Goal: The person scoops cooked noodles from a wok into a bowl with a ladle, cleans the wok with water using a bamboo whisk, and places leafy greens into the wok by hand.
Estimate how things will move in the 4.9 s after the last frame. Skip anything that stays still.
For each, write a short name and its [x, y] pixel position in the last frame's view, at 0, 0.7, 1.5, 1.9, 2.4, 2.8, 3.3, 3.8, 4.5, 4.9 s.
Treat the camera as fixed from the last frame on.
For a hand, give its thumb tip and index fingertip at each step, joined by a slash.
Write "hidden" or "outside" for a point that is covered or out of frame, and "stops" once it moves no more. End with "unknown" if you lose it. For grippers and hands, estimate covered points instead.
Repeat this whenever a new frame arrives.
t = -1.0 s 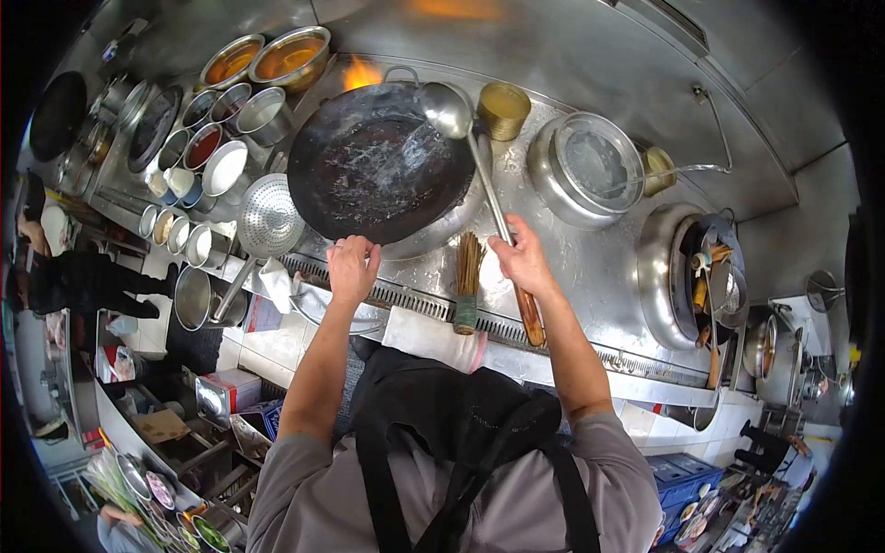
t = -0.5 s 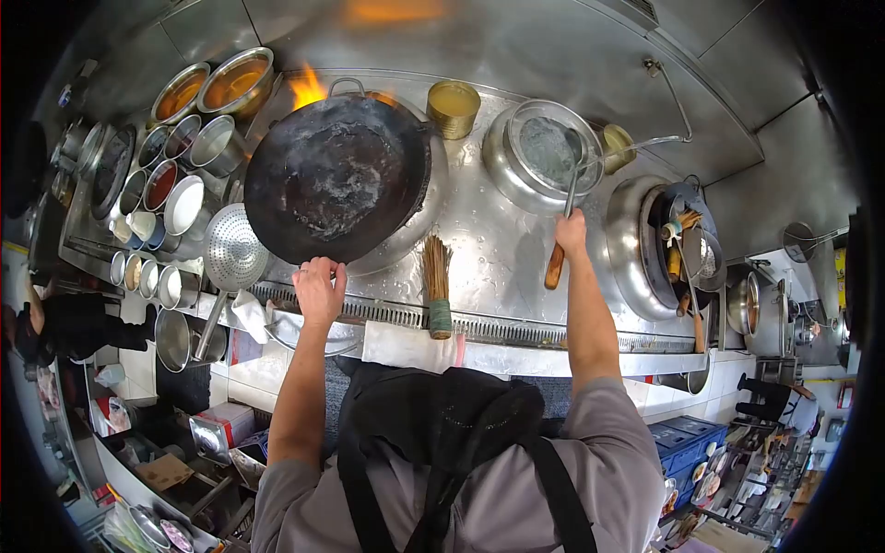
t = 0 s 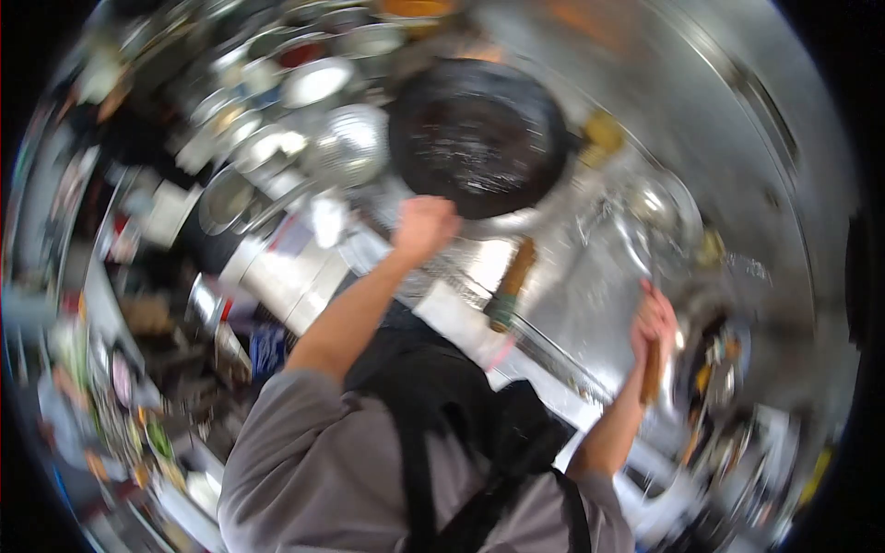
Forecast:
long steel ladle with wooden handle: [651, 270] [400, 294] [482, 240] [557, 245] [626, 296] [657, 290] [654, 271] [661, 273] [529, 217] [564, 246]
small steel pot: [161, 447] [161, 447] [162, 326] [375, 100] [473, 44] [495, 9] [411, 32] [183, 282] [165, 400] [195, 300]
bunch of leafy greens: [159, 442] [159, 442] [183, 314] [392, 141] [452, 123] [462, 141] stops
left hand: [454, 221]/[446, 219] [183, 441]/[191, 440] [156, 346]/[153, 353] [357, 125]/[360, 111] [441, 68]/[449, 67] [466, 34]/[473, 35] [345, 26]/[347, 2] [170, 308]/[165, 309] [176, 409]/[171, 413] [191, 303]/[178, 294]
right hand: [661, 295]/[648, 281] [406, 316]/[408, 305] [469, 277]/[483, 261] [538, 300]/[556, 282] [598, 333]/[615, 325] [625, 319]/[639, 316] [642, 280]/[648, 281] [663, 279]/[657, 278] [543, 229]/[532, 228] [546, 286]/[569, 265]

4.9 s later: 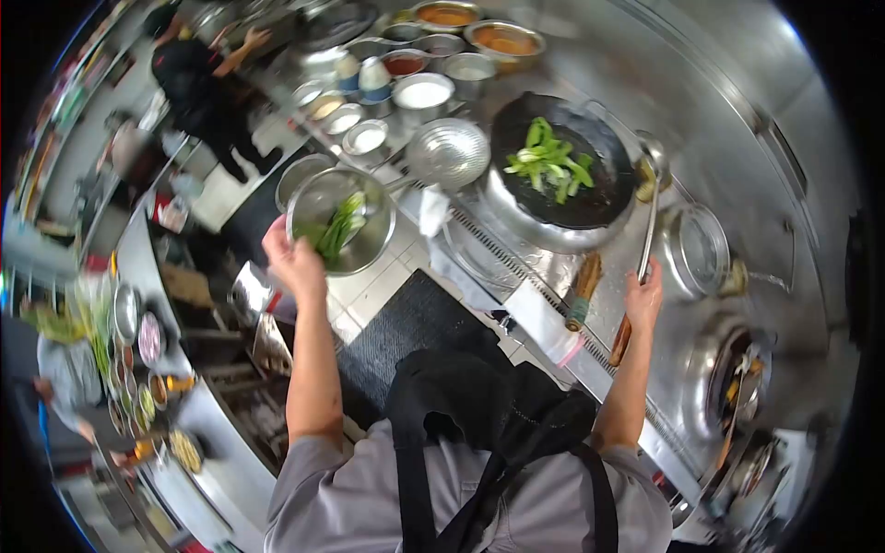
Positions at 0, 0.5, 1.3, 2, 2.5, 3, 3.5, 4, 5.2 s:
long steel ladle with wooden handle: [647, 242] [661, 251] [669, 258] [681, 289] [695, 279] [689, 248] [631, 199] [697, 280] [650, 224]
small steel pot: [340, 220] [608, 81] [466, 115] [257, 504] [268, 546] [268, 546] hidden hidden hidden
left hand: [303, 240]/[294, 225] [570, 100]/[578, 102] [398, 127]/[387, 114] [271, 494]/[271, 502] [265, 474]/[271, 476] [512, 228]/[512, 205] [540, 250]/[549, 211] stops
right hand: [633, 274]/[649, 259] [665, 313]/[678, 283] [651, 297]/[665, 283] [686, 287]/[688, 292] [699, 274]/[697, 281] [700, 257]/[687, 251] [627, 217]/[629, 213] [688, 282]/[694, 284] [634, 260]/[645, 247]

